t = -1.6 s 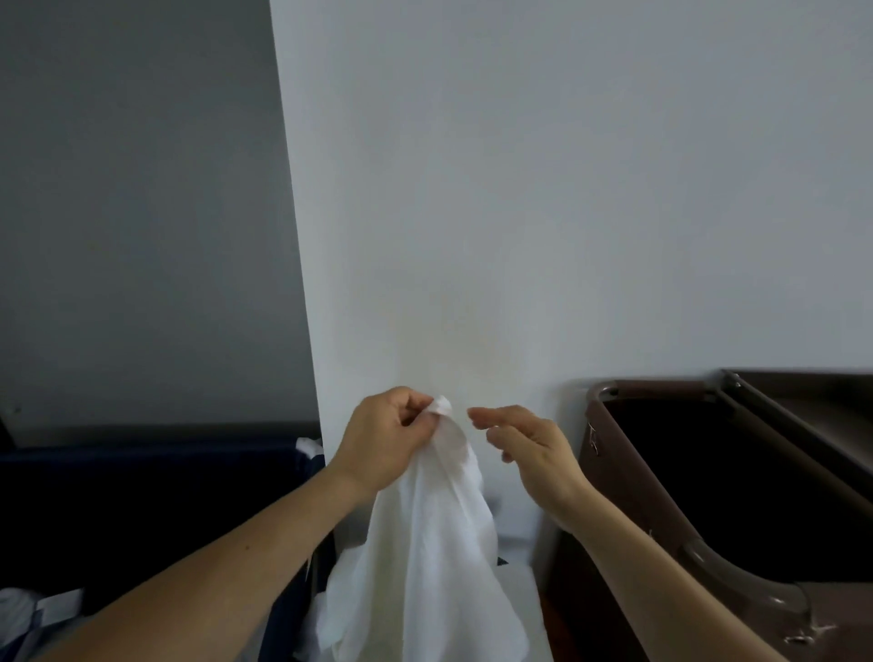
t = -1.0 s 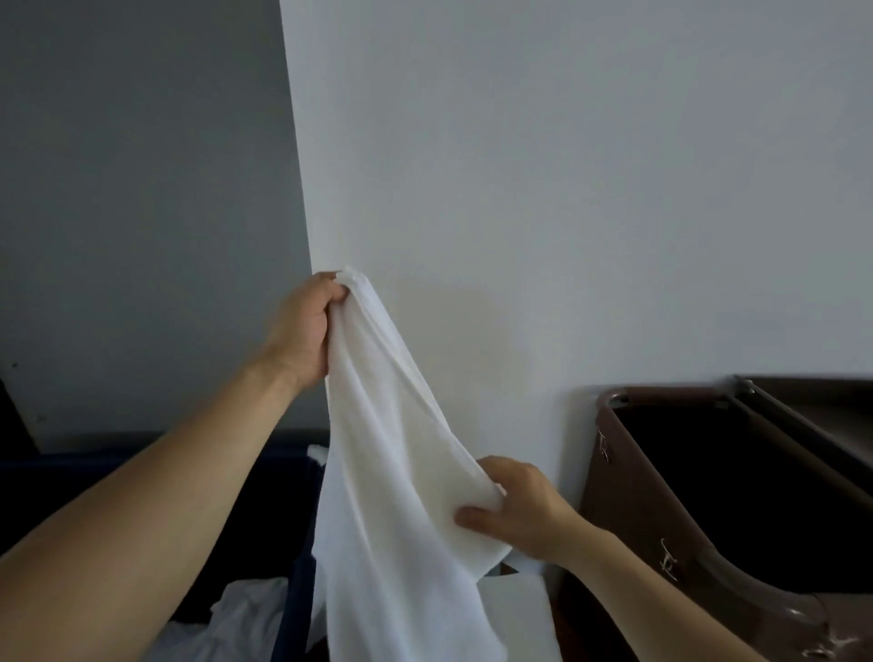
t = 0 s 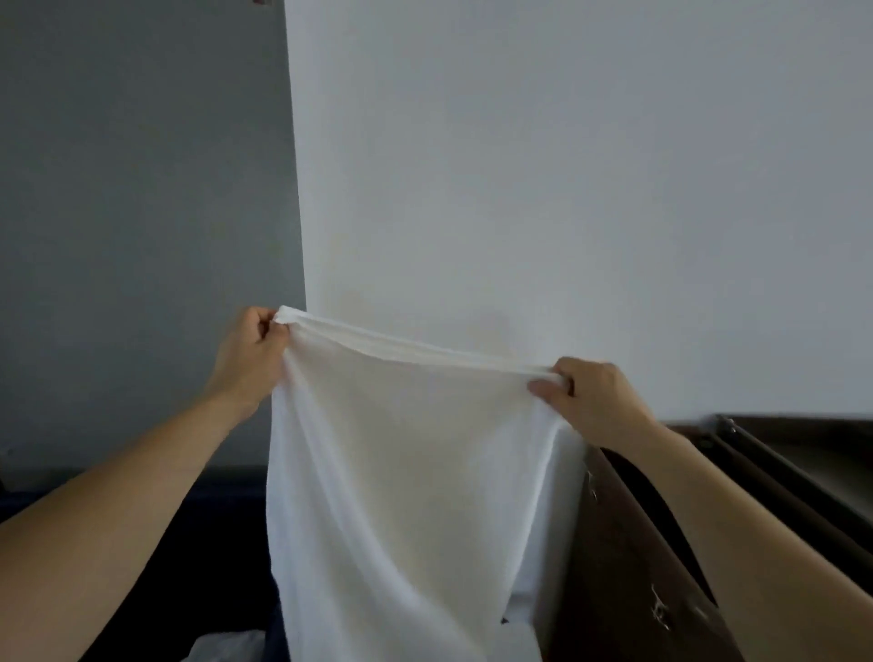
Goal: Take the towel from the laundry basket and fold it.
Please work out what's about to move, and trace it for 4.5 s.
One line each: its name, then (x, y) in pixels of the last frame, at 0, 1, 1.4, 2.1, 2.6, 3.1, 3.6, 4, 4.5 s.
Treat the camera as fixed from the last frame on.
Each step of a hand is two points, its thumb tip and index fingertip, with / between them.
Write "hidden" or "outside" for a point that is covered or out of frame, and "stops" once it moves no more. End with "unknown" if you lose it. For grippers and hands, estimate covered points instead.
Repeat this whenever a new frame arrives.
white towel: (402, 485) (448, 376) (439, 394) (442, 372) (447, 400) (463, 405) (477, 420) outside outside
left hand: (281, 315)/(282, 317) (277, 216)/(283, 223) (286, 222)/(286, 220) (265, 198)/(266, 191) (296, 238)/(297, 235) (322, 211)/(314, 208) (267, 251)/(261, 248) outside outside
right hand: (534, 384)/(563, 400) (577, 180)/(596, 163) (573, 223)/(597, 246) (594, 184)/(596, 201) (586, 223)/(590, 244) (597, 218)/(606, 238) (641, 252)/(647, 270) outside outside

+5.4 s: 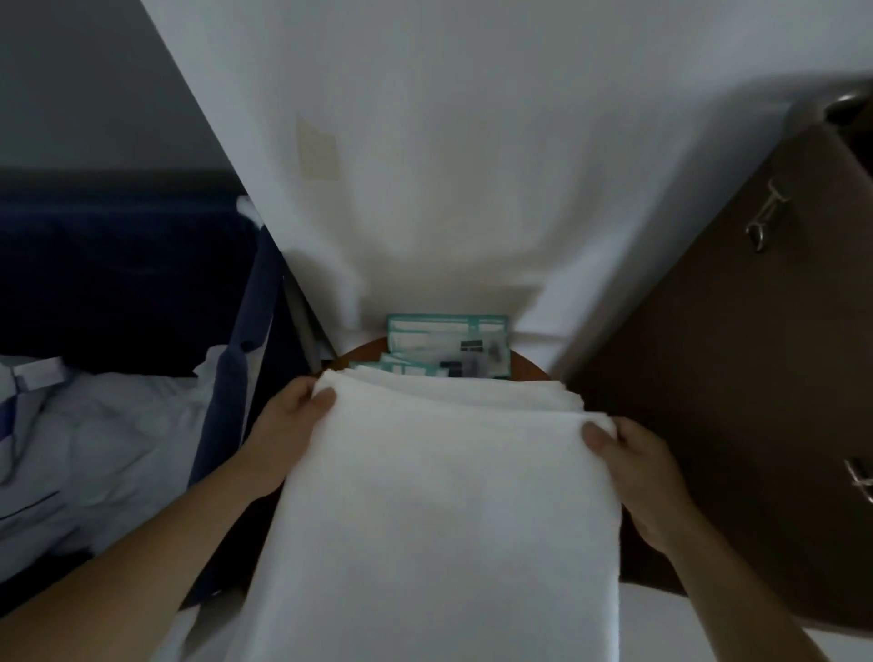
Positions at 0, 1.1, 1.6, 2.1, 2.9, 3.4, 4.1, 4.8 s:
white towel: (447, 525) (454, 515) (450, 507) (453, 509) (452, 502) (454, 351) (456, 488) (465, 486)
left hand: (332, 389)/(332, 398) (315, 563)/(288, 551) (278, 600)/(258, 608) (301, 613)/(266, 606) (319, 605)/(297, 591) (201, 370)/(203, 362) (267, 583)/(272, 595) (387, 601)/(372, 528)
right hand: (583, 427)/(579, 431) (564, 622)/(582, 630) outside (574, 658)/outside (550, 617)/(568, 612) (656, 376)/(661, 361) (596, 575)/(610, 584) (477, 596)/(506, 528)

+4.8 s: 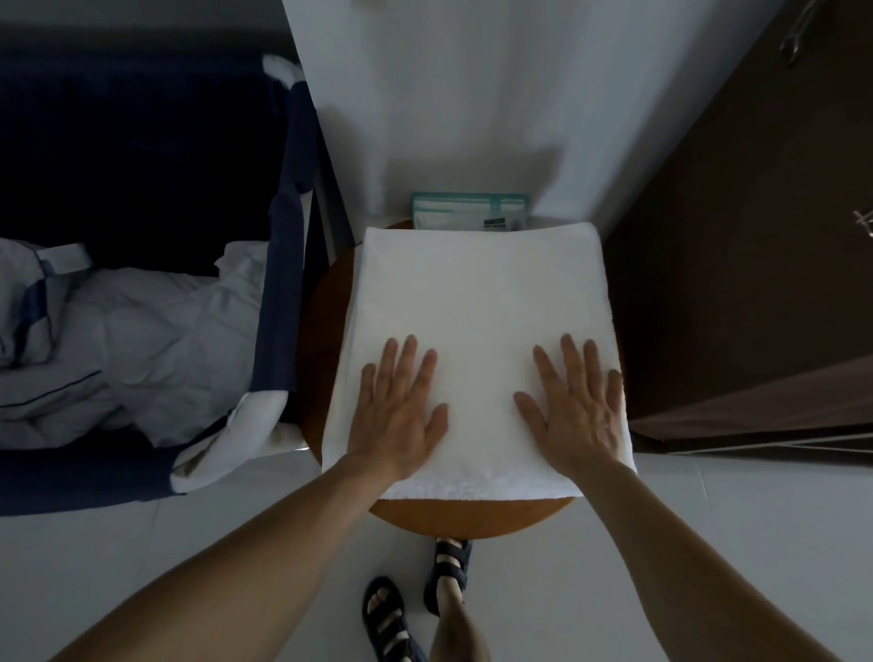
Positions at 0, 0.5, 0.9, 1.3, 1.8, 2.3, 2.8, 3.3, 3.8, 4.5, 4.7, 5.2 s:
white towel: (191, 355) (191, 355) (191, 355) (191, 355) (191, 355) (165, 307) (25, 179) outside (533, 21) (504, 334) (506, 329) (504, 338)
left hand: (443, 400)/(426, 346) (424, 360)/(407, 308) (180, 256)/(158, 215) (100, 283)/(105, 265) (155, 326)/(158, 316) (133, 325)/(137, 261) (9, 115)/(7, 62) unknown
right hand: (521, 391)/(543, 344) (485, 365)/(504, 322) (222, 232)/(241, 174) (168, 301)/(198, 261) (213, 366)/(252, 311) (179, 336)/(187, 309) (31, 108)/(74, 35) unknown

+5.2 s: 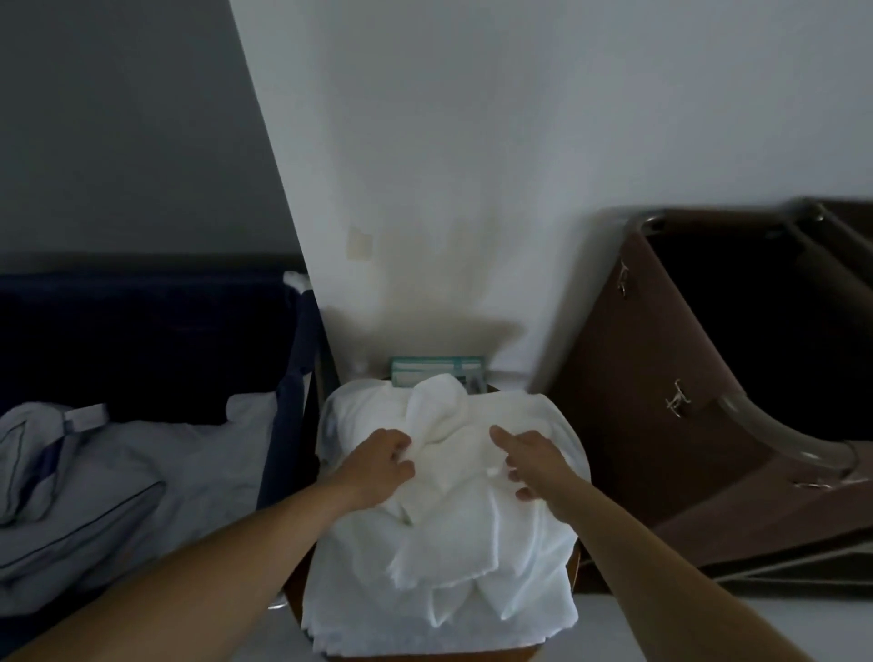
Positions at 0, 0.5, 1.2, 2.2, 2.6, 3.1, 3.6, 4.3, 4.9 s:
white towel: (453, 491) (453, 496) (462, 490) (478, 482) (443, 491) (453, 529) (409, 464) (432, 490) (438, 493)
left hand: (413, 462)/(406, 440) (428, 438)/(403, 416) (399, 429)/(400, 407) (419, 407)/(422, 426) (362, 397)/(342, 423) (417, 428)/(423, 425) (315, 276)/(301, 272) (405, 342)/(405, 356) (409, 417)/(419, 419)
right hand: (492, 427)/(501, 451) (489, 416)/(479, 400) (495, 413)/(505, 411) (464, 413)/(465, 321) (465, 376)/(488, 368) (433, 497)/(438, 450) (477, 378)/(517, 385) (465, 417)/(473, 413) (439, 412)/(447, 347)

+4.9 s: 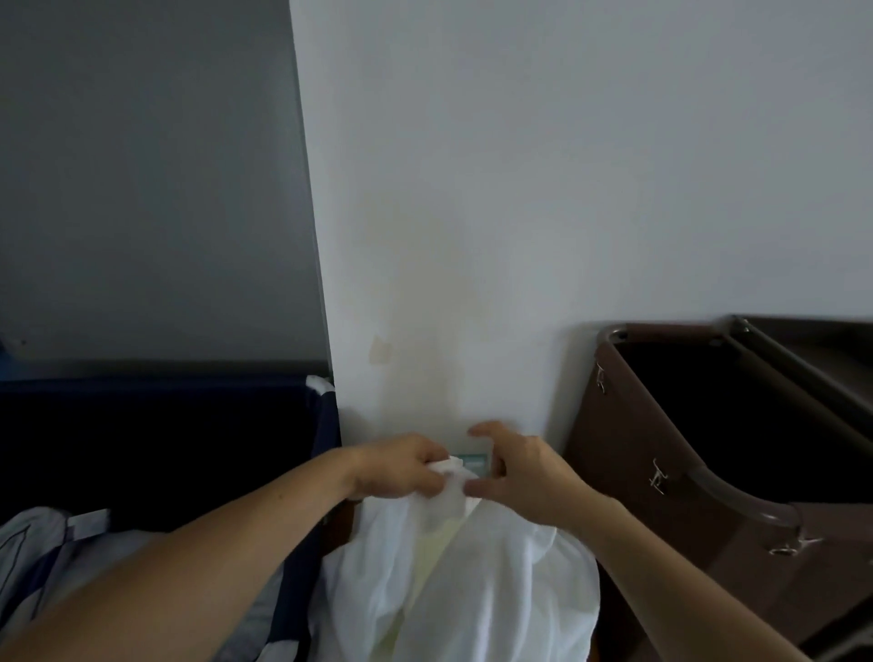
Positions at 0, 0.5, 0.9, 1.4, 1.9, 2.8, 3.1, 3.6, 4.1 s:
white towel: (457, 573) (457, 573) (459, 560) (454, 558) (465, 561) (467, 552) (467, 559) (487, 469) (502, 399)
left hand: (438, 487)/(445, 490) (427, 484)/(438, 495) (416, 478)/(441, 445) (431, 393)/(424, 401) (488, 441)/(495, 442) (484, 412)/(495, 425) (507, 428)/(500, 430) (475, 393)/(460, 334) (455, 372)/(454, 330)
right hand: (462, 482)/(466, 429) (475, 487)/(459, 465) (481, 435)/(484, 449) (492, 477)/(493, 429) (504, 452)/(510, 420) (500, 397)/(502, 403) (503, 400)/(489, 383) (566, 223)/(565, 234) (613, 96)/(610, 109)

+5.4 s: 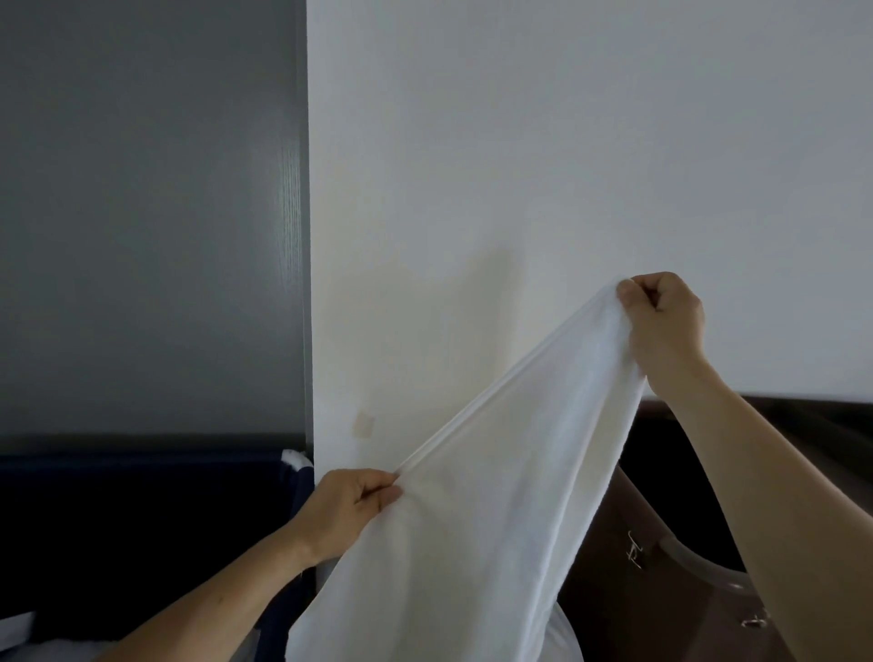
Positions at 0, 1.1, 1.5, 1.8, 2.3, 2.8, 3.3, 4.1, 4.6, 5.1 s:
white towel: (491, 512) (494, 550) (553, 514) (548, 504) (504, 487) (491, 402) (436, 524) (446, 623) (467, 470) (496, 394)
left hand: (399, 489)/(412, 485) (475, 491)/(466, 479) (450, 536)/(418, 539) (400, 466)/(384, 467) (332, 398)/(320, 397) (273, 302)/(274, 315) (339, 394)/(337, 407) (448, 460)/(462, 474) (453, 280)/(471, 277) (447, 211)/(457, 193)
right hand: (628, 282)/(625, 288) (544, 373)/(550, 388) (619, 313)/(617, 325) (641, 327)/(641, 337) (618, 306)/(617, 316) (625, 209)/(624, 218) (530, 377)/(533, 389) (447, 480)/(442, 491) (489, 383)/(484, 310) (525, 280)/(547, 267)

